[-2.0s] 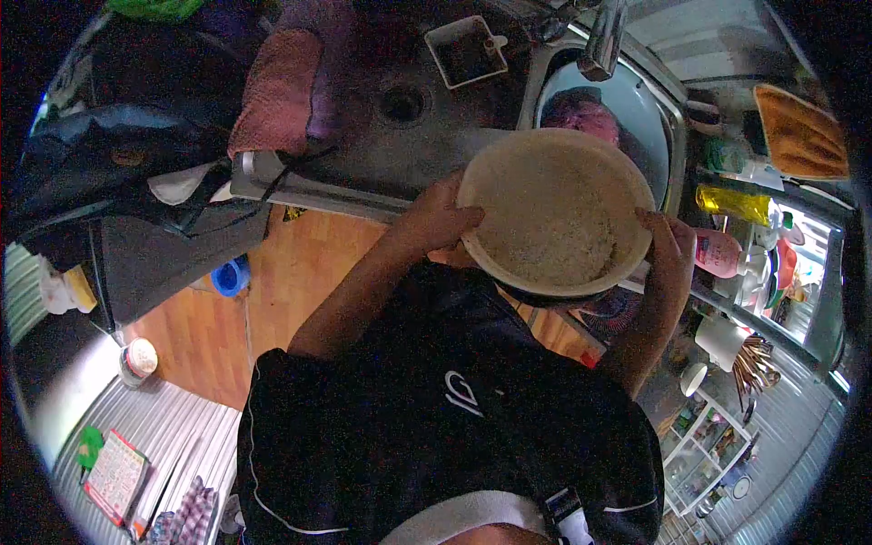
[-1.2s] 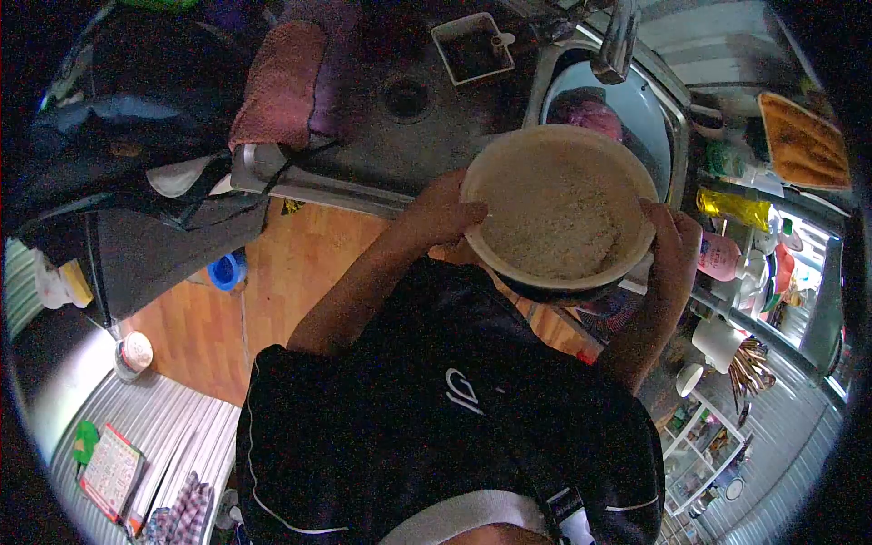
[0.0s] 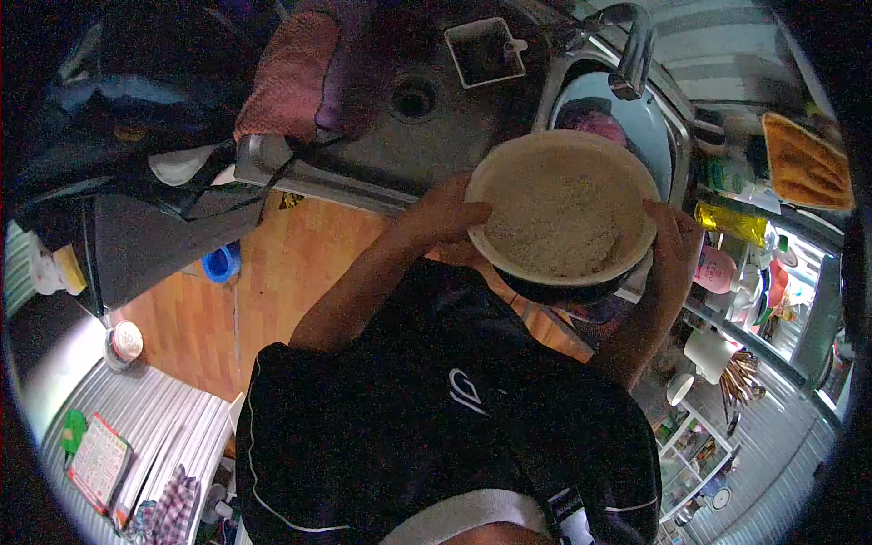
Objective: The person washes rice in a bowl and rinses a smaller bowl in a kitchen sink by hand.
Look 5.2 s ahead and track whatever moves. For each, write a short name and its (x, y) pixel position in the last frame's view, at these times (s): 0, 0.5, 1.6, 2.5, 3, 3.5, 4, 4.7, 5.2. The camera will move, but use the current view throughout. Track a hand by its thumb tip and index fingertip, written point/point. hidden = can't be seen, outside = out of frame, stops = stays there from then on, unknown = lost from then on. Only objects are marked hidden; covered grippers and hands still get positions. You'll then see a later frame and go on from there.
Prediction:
large beige rice bowl: (561, 211) (562, 207) (621, 279) (646, 423) (638, 424) (638, 419) (641, 423) (647, 427) (647, 427)
left hand: (487, 212)/(495, 191) (489, 210)/(494, 189) (599, 262)/(630, 209) (660, 421)/(683, 409) (652, 414)/(666, 403) (655, 407)/(664, 395) (650, 379)/(644, 371) (605, 342)/(599, 336) (638, 323)/(634, 319)
right hand: (650, 205)/(642, 210) (647, 200)/(643, 202) (639, 335)/(633, 326) (631, 448)/(629, 442) (626, 453)/(624, 448) (626, 445)/(621, 442) (630, 451)/(626, 453) (586, 462)/(580, 461) (673, 433)/(665, 432)

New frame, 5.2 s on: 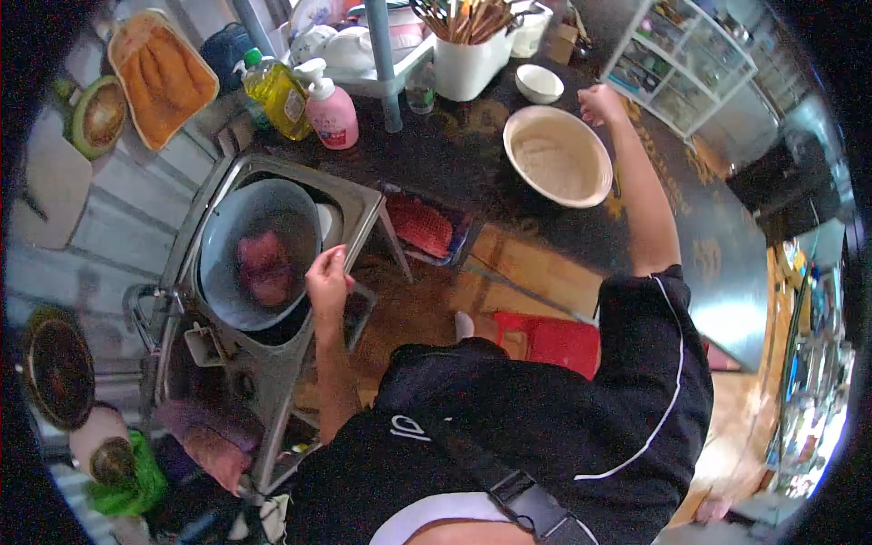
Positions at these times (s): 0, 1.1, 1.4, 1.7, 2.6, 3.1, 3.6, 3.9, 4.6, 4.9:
small white bowl with dark rim: (538, 84) (541, 70) (315, 255) (197, 365) (174, 365) (196, 360) (187, 362) (177, 369) (181, 375) (189, 370)
left hand: (339, 251)/(345, 248) (315, 272)/(319, 272) (255, 312)/(279, 278) (181, 385)/(197, 364) (157, 383)/(170, 367) (184, 376)/(194, 365) (175, 381)/(187, 367) (173, 389)/(176, 374) (172, 394)/(181, 377) (178, 388)/(189, 374)
right hand: (579, 93)/(582, 105) (563, 67)/(561, 75) (329, 235)/(329, 231) (187, 302)/(188, 294) (176, 323)/(171, 318) (183, 351)/(175, 341) (178, 318)/(170, 319) (177, 327)/(169, 328) (175, 339)/(175, 335) (171, 343)/(170, 340)

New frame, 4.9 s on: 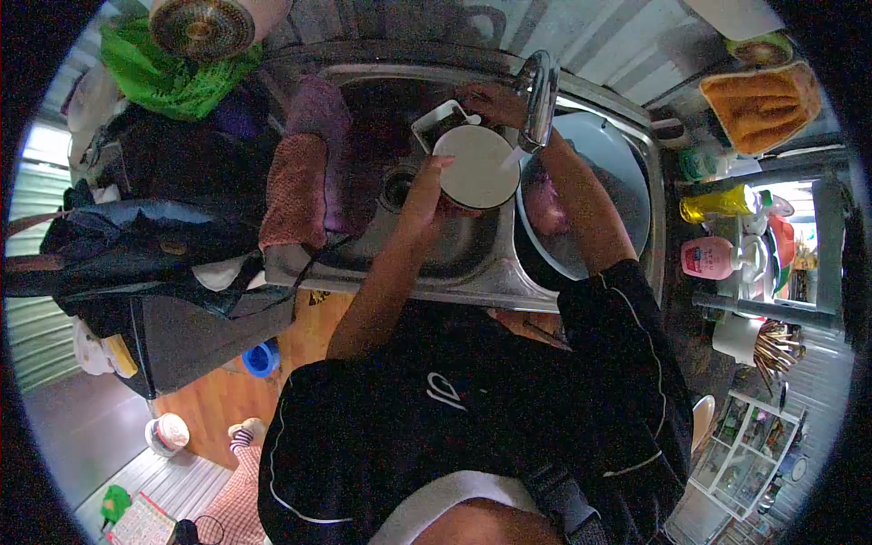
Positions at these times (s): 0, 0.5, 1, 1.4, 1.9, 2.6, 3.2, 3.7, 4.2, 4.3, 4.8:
small white bowl with dark rim: (476, 168) (478, 172) (504, 184) (537, 209) (472, 200) (476, 201) (617, 278) (703, 397) (708, 438) stops
left hand: (448, 158)/(452, 155) (457, 181)/(458, 157) (479, 171)/(483, 173) (518, 193)/(517, 191) (453, 191)/(449, 184) (458, 191)/(460, 186) (617, 259)/(611, 253) (716, 389)/(704, 379) (720, 433)/(712, 423) stops
right hand: (464, 101)/(458, 93) (498, 85)/(489, 78) (542, 116)/(534, 107) (621, 234)/(615, 223) (646, 318)/(644, 306) (641, 332)/(640, 321) (661, 402)/(663, 393) (676, 485)/(678, 479) (640, 519)/(641, 515) (635, 521)/(636, 517) (692, 491)/(698, 486)

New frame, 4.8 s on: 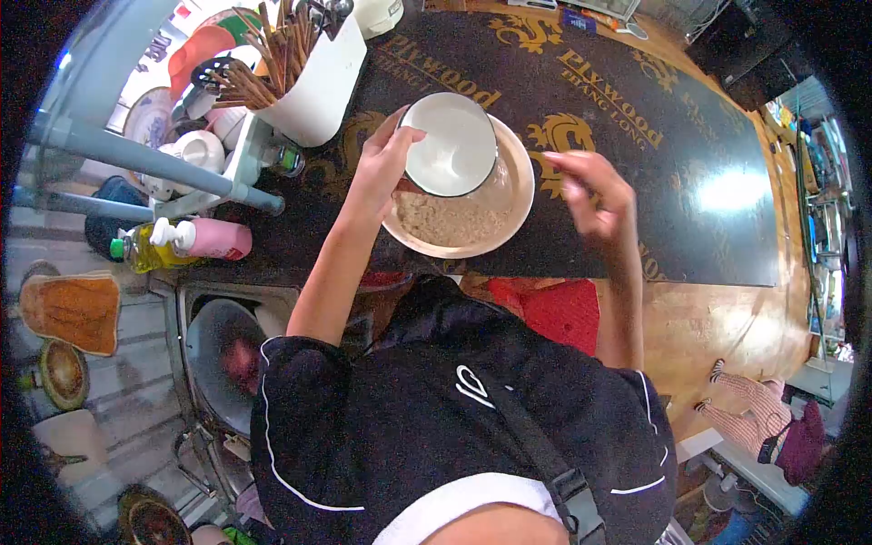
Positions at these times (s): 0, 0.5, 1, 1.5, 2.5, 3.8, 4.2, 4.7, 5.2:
small white bowl with dark rim: (447, 144) (433, 136) (448, 142) (446, 147) (413, 152) (239, 495) (231, 489) stops
left hand: (417, 128)/(419, 118) (424, 152)/(430, 106) (430, 161)/(440, 109) (424, 158)/(431, 112) (392, 163)/(376, 119) (240, 513)/(240, 492) (231, 505)/(233, 487) stops
right hand: (573, 176)/(560, 156) (451, 157)/(433, 139) (477, 177)/(460, 155) (463, 184)/(447, 165) (477, 204)/(460, 190) (217, 444)/(206, 441) (221, 454)/(212, 454) stops

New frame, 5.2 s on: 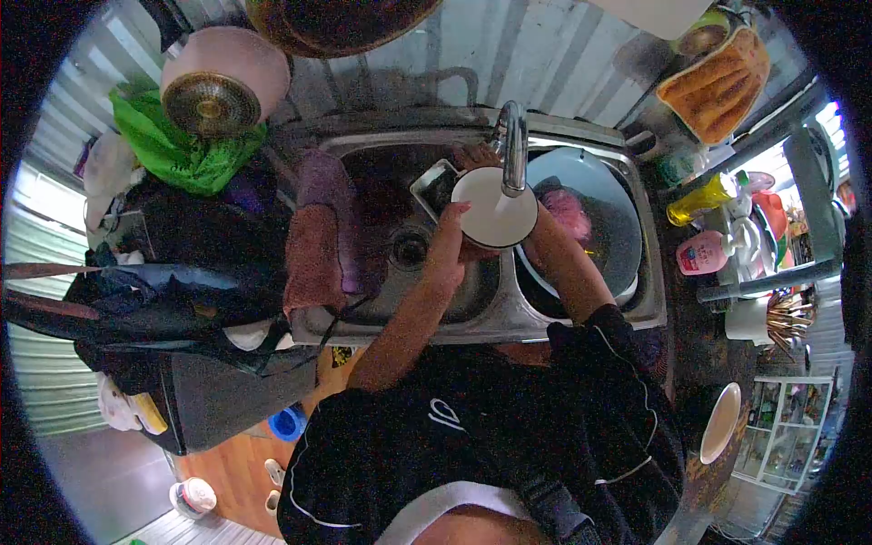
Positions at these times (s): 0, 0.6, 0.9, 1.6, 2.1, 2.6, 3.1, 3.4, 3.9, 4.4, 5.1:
small white bowl with dark rim: (493, 207) (494, 211) (494, 214) (490, 223) (491, 229) (527, 249) (667, 327) (725, 385) (744, 422) (741, 415) (758, 418)
left hand: (464, 202)/(473, 202) (467, 206)/(473, 207) (468, 212)/(473, 212) (465, 221)/(467, 220) (468, 228)/(470, 225) (503, 244)/(502, 240) (656, 311)/(651, 304) (723, 371)/(714, 364) (745, 411)/(745, 402) (742, 404)/(748, 389) (746, 413)/(764, 403)
right hand: (470, 179)/(464, 158) (458, 172)/(453, 150) (454, 169)/(448, 145) (458, 164)/(449, 143) (502, 143)/(492, 139) (601, 221)/(596, 212) (670, 423)/(667, 413) (609, 441)/(605, 439) (582, 503)/(580, 497) (570, 500)/(569, 490) (597, 456)/(590, 450)

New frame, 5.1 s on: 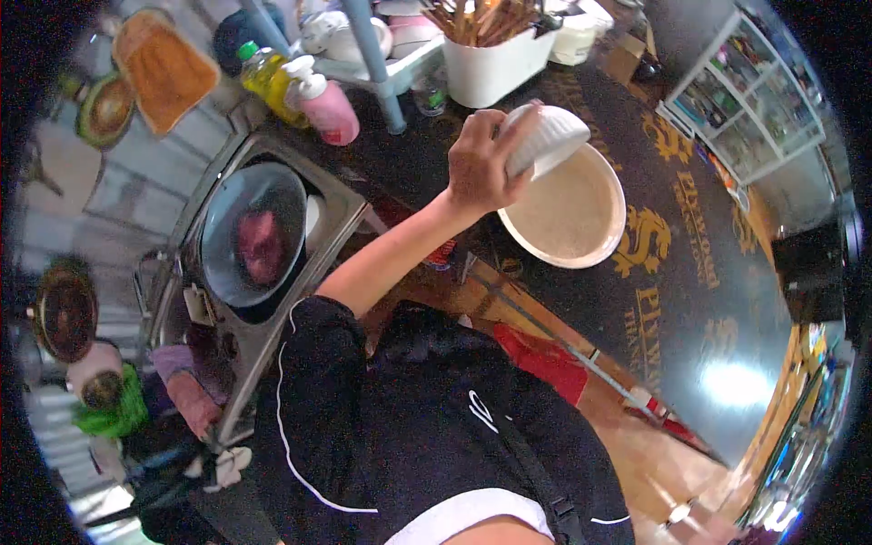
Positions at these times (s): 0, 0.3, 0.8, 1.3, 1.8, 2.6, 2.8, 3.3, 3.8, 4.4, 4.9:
small white bowl with dark rim: (544, 140) (380, 132) outside (369, 22) stops
left hand: (530, 157)/(534, 109) (323, 128)/(364, 131) outside (384, 30)/(397, 6) (376, 37)/(395, 18) (501, 150)/(494, 137) (520, 176)/(526, 158) (515, 185)/(519, 148) (516, 172)/(531, 145) (518, 161)/(524, 142) (485, 145)/(498, 150)
right hand: (508, 346)/(500, 344) (467, 331)/(462, 332) (481, 333)/(478, 334) (519, 356)/(516, 357) (527, 380)/(525, 381) (636, 266)/(626, 261) (611, 235)/(613, 229) (616, 222)/(631, 207) (581, 208)/(575, 200) (532, 234)/(534, 235) (557, 193)/(552, 183)

